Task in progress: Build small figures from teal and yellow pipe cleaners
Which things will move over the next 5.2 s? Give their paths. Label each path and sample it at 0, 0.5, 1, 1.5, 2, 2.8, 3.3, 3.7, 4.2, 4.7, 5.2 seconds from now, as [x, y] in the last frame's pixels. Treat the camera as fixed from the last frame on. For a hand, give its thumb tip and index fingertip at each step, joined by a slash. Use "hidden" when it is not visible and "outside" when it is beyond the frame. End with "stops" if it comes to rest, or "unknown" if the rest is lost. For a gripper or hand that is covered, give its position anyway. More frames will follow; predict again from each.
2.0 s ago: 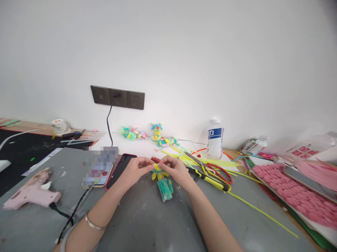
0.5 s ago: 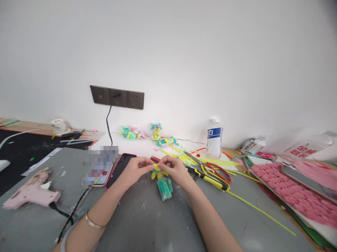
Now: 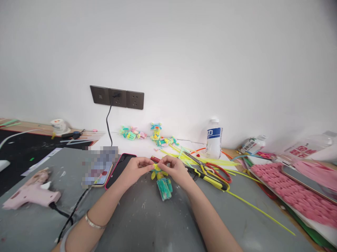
yellow lobed pipe cleaner piece: [156, 167] [156, 167] [157, 166] [154, 159] [156, 162] [169, 175] [167, 179] [153, 178] [145, 190] stops
left hand: [156, 166]/[155, 168] [157, 166]/[155, 168] [157, 164]/[155, 167] [154, 160]/[151, 161] [156, 163]/[153, 164] [155, 161]/[153, 165] [155, 160]/[152, 165] [149, 155]/[147, 159] [145, 152]/[146, 158] [150, 159]/[151, 167] [148, 156]/[149, 164]
right hand: [157, 164]/[160, 167] [157, 164]/[160, 167] [158, 162]/[160, 166] [158, 160]/[159, 162] [158, 162]/[160, 164] [172, 176]/[173, 177] [169, 180]/[172, 180] [156, 178]/[159, 180] [153, 179]/[155, 181] [157, 180]/[169, 177] [172, 172]/[176, 173]

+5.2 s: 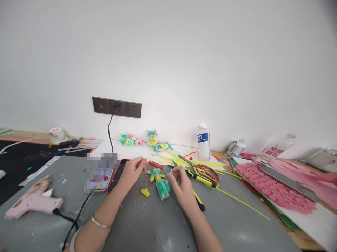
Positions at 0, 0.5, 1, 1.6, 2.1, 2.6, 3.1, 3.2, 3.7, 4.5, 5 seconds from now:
black and yellow snips: [193, 180] [193, 180] [193, 180] [193, 180] [190, 182] [207, 180] [196, 176] [191, 174] [183, 176] [181, 178] [181, 179]
long yellow pipe cleaner: hidden [180, 161] [180, 162] [168, 164] [169, 165] [168, 164] [168, 164] [167, 163] [170, 165] stops
left hand: [147, 159]/[148, 167] [140, 156]/[141, 154] [148, 161]/[148, 160] [153, 165]/[153, 170] [151, 164]/[153, 168] [151, 163]/[152, 168] [151, 162]/[153, 165] [151, 162]/[153, 165] [153, 162]/[154, 165] [154, 164]/[155, 166] [153, 165]/[153, 168]
right hand: [169, 173]/[172, 174] [169, 161]/[167, 160] [162, 159]/[161, 162] [158, 163]/[158, 164] [188, 188]/[191, 171] [202, 184]/[203, 175] [200, 170]/[187, 180] [196, 171]/[185, 180] [186, 172]/[180, 180] [183, 177]/[178, 180] [182, 178]/[179, 181]

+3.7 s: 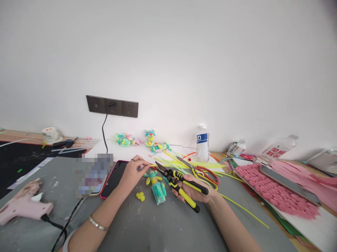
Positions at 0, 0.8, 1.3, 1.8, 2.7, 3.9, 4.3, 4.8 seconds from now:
black and yellow snips: [179, 182] [176, 184] [176, 185] [174, 186] [175, 182] [174, 199] [181, 209] [181, 209]
tiny yellow pipe cleaner snippet: hidden hidden hidden [150, 167] [150, 165] [158, 171] [164, 179] [164, 179]
left hand: [149, 165]/[150, 167] [150, 167]/[151, 169] [149, 168]/[149, 170] [148, 167]/[149, 170] [148, 164]/[149, 167] [154, 173]/[154, 179] [160, 180]/[160, 186] [160, 180]/[160, 186]
right hand: [183, 175]/[176, 184] [180, 181]/[175, 184] [179, 182]/[176, 185] [177, 184]/[179, 185] [169, 185]/[175, 185] [170, 208]/[181, 208] [179, 223]/[188, 218] [181, 224]/[187, 219]

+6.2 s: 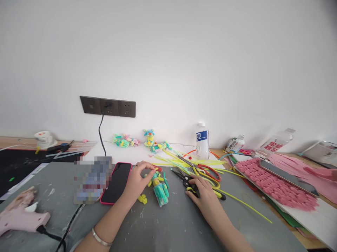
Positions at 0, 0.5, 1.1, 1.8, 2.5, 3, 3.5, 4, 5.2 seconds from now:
tiny yellow pipe cleaner snippet: [156, 169] [154, 169] [158, 174] [159, 179] [156, 180] [157, 183] [156, 181] [157, 180] [156, 186]
left hand: [153, 170]/[154, 172] [152, 171]/[153, 172] [156, 174]/[156, 176] [159, 176]/[157, 183] [158, 177]/[155, 184] [158, 180]/[153, 187] [157, 178]/[154, 184] [157, 178]/[153, 185] [157, 184]/[152, 189]
right hand: [189, 189]/[189, 186] [156, 169]/[155, 170] [158, 172]/[159, 176] [159, 179]/[162, 181] [156, 180]/[159, 184] [157, 184]/[155, 184] [157, 181]/[155, 181] [157, 178]/[158, 181] [169, 164]/[168, 166]

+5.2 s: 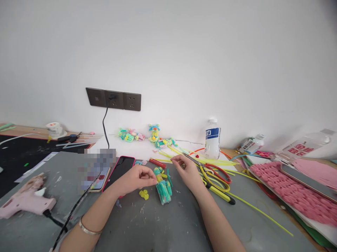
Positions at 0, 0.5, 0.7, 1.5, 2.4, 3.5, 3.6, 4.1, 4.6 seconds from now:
tiny yellow pipe cleaner snippet: [157, 183] [154, 202] stops
tiny yellow pipe cleaner snippet: hidden [163, 171] [162, 171] [158, 172] [158, 173] [159, 175] [158, 175] [158, 186] [158, 184]
left hand: [159, 181]/[154, 185] [156, 203]/[154, 204] [158, 189]/[148, 198] [155, 173]/[158, 172] [155, 172]/[157, 176] [159, 171]/[155, 176] [159, 171]/[155, 177] [159, 185]/[155, 191] [159, 182]/[155, 189]
right hand: [173, 161]/[172, 163] [168, 171]/[163, 172] [166, 172]/[163, 173] [161, 173]/[160, 176] [159, 173]/[161, 176] [158, 174]/[161, 177] [158, 175]/[161, 178] [157, 189]/[155, 184] [157, 186]/[156, 184]

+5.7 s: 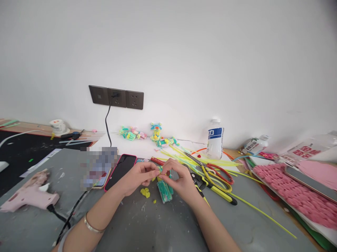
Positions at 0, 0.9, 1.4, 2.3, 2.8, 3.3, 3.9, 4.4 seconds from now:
teal and yellow pipe cleaner figure: [164, 188] [164, 188] [164, 188] [164, 188] [164, 188] [164, 186] [162, 168] [142, 164]
tiny yellow pipe cleaner snippet: [160, 174] [160, 175] [161, 175] [171, 171] [172, 171] [172, 171] hidden hidden
left hand: [162, 170]/[156, 176] [160, 170]/[156, 179] [160, 171]/[155, 177] [159, 172]/[158, 177] [160, 170]/[157, 182] [157, 167]/[156, 178] [162, 184]/[166, 168] [149, 172]/[157, 161]
right hand: [159, 174]/[164, 178] [160, 176]/[162, 178] [162, 173]/[163, 176] [173, 169]/[172, 171] [177, 165]/[177, 171] [165, 190]/[170, 179] [168, 177]/[176, 168] [152, 173]/[162, 161]

